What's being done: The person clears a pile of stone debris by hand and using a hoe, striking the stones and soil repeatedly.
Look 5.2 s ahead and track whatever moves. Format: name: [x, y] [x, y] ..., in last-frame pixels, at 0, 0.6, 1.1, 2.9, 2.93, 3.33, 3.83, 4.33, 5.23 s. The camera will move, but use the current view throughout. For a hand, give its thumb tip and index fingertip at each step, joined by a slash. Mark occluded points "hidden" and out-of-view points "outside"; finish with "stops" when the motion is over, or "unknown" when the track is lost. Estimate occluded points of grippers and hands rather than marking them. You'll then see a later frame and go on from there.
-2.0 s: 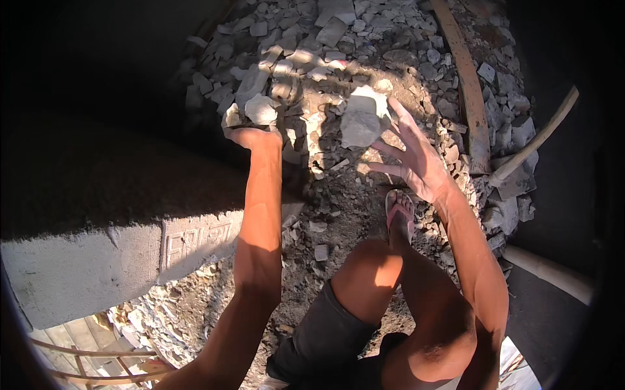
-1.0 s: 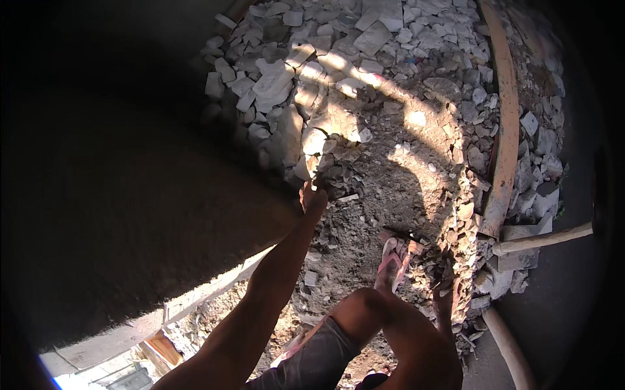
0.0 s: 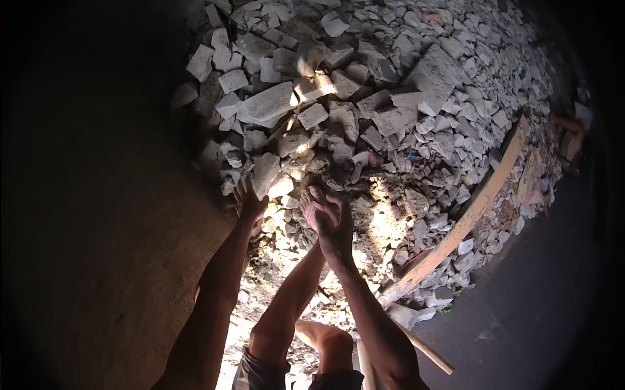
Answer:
large rough concrete slab: [265, 174] [254, 164] [247, 42] [235, 24] stops
long gray concrete block: [266, 104] [266, 104] [266, 104] [257, 102] [260, 105] [236, 137] stops
rectangular gray brick piece: hidden outside outside outside outside outside outside outside [341, 14]
left hand: [268, 199]/[247, 174] [263, 194]/[234, 176] [259, 56]/[214, 58] [256, 118]/[251, 101] [261, 125]/[251, 109] [252, 152]/[223, 155] [203, 59]/[190, 56] [193, 66]/[179, 67] [251, 45]/[229, 47]
right hand: [314, 214]/[325, 197] [335, 260]/[337, 248] [352, 261]/[353, 254] [287, 61]/[292, 66] [284, 56]/[290, 60] outside outside outside [329, 33]/[330, 30]

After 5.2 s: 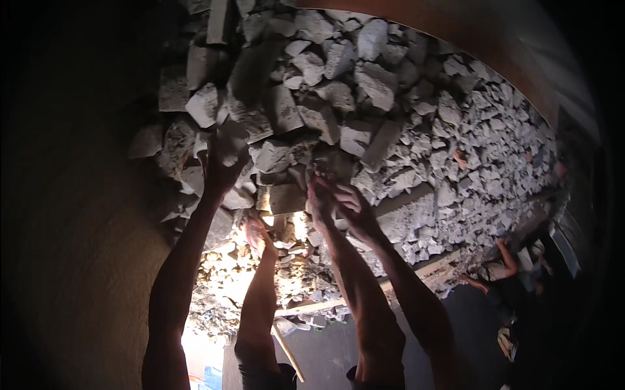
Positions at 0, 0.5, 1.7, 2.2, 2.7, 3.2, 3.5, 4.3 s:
angular gray stone chunk: [230, 142] [431, 87] [475, 86] [475, 86] hidden hidden hidden hidden
left hand: [250, 155]/[224, 130] [207, 100]/[194, 77] [240, 257]/[237, 263] [232, 319]/[237, 318] [303, 371]/[307, 375] [336, 378]/[333, 375] [308, 366]/[296, 367] [300, 370]/[301, 364]
right hand: [335, 207]/[344, 184] [429, 107]/[424, 109] [408, 181]/[406, 174] [399, 245]/[401, 230] [359, 183]/[357, 166] [339, 156]/[330, 153] [284, 252]/[281, 246] [275, 359]/[281, 350]

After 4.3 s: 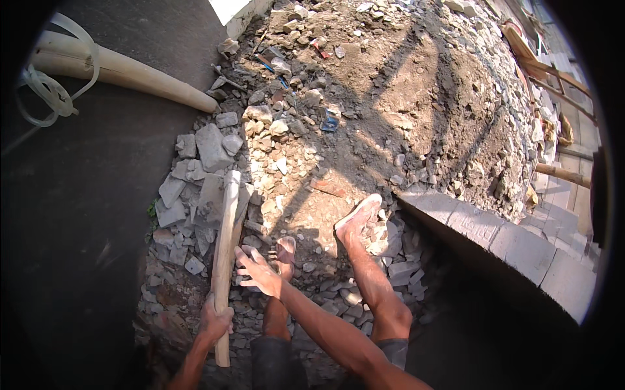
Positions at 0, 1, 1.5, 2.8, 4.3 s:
wooden-handled hoe: [227, 239] [381, 85] [372, 63] [395, 112] [455, 28]
left hand: [231, 310]/[226, 299] [381, 147]/[372, 146] [361, 141]/[351, 139] [403, 209]/[397, 212] [447, 77]/[441, 79]
right hand: [238, 249]/[239, 250] [375, 49]/[376, 56] [364, 20]/[374, 25] [383, 94]/[392, 98] outside

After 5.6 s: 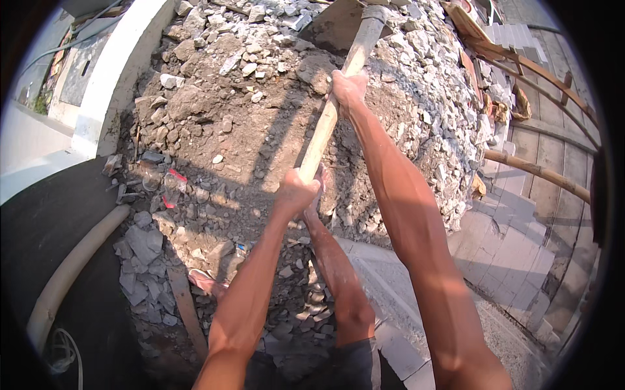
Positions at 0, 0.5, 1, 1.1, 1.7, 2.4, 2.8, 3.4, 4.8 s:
wooden-handled hoe: [343, 86] [365, 131] [395, 79] [368, 78] [362, 91] [371, 81] [330, 147] [354, 133] [293, 192]
left hand: [324, 175]/[320, 170] [315, 242]/[308, 236] [344, 168]/[331, 155] [341, 165]/[329, 155] [342, 205]/[332, 198] [347, 170]/[337, 163] [302, 249]/[293, 243] [302, 240]/[297, 228] [289, 299]/[283, 296]
right hand: [340, 65]/[348, 68] [341, 128]/[350, 129] [391, 48]/[400, 56] [369, 52]/[380, 56] [349, 77]/[356, 81] [371, 55]/[376, 60] [321, 135]/[326, 138] [331, 117]/[345, 114] [273, 205]/[285, 194]

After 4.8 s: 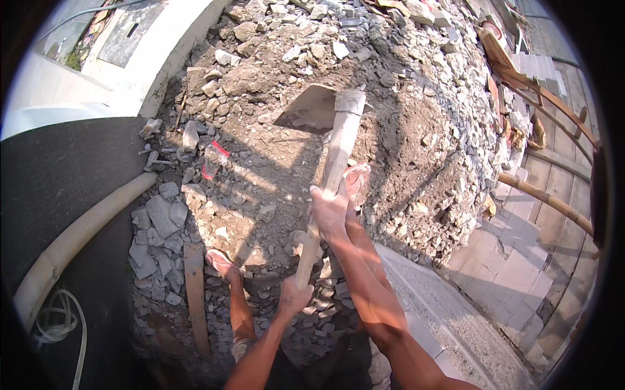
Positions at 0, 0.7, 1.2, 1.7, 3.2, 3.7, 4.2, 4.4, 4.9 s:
wooden-handled hoe: [331, 180] [354, 117] [306, 206] [285, 113] [288, 122] [409, 65] [344, 134] [330, 176] [299, 279]
left hand: [310, 286]/[304, 283] [313, 204]/[307, 201] [293, 295]/[288, 289] [292, 220]/[273, 201] [290, 228]/[268, 198] [377, 133]/[365, 120] [337, 228]/[334, 224] [317, 268]/[316, 263] [307, 353]/[303, 353]
right hand: [314, 190]/[324, 181] [341, 104]/[346, 107] [290, 212]/[296, 208] [323, 81]/[319, 91] [273, 93]/[273, 104] [406, 34]/[407, 42] [345, 103]/[352, 106] [323, 149]/[326, 157] [287, 278]/[295, 272]

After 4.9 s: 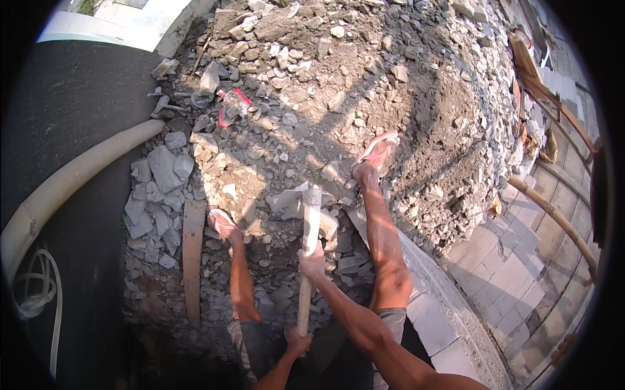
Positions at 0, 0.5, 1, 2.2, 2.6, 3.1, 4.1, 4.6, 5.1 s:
wooden-handled hoe: [310, 249] [371, 4] [364, 74] [308, 56] [303, 141] [320, 231] [333, 221] [333, 56] [333, 146]
left hand: [310, 331]/[306, 330] [353, 96]/[346, 91] [337, 167]/[328, 155] [288, 150]/[280, 143] [304, 243]/[300, 239] [311, 316]/[306, 310] [333, 306]/[330, 305] [362, 146]/[354, 147] [344, 251]/[340, 251]
right hand: [298, 247]/[306, 241] outside [359, 51]/[368, 56] [290, 32]/[304, 35] [294, 127]/[310, 124] [308, 229]/[319, 220] [323, 220]/[335, 212] [311, 33]/[328, 26] [321, 137]/[334, 128]

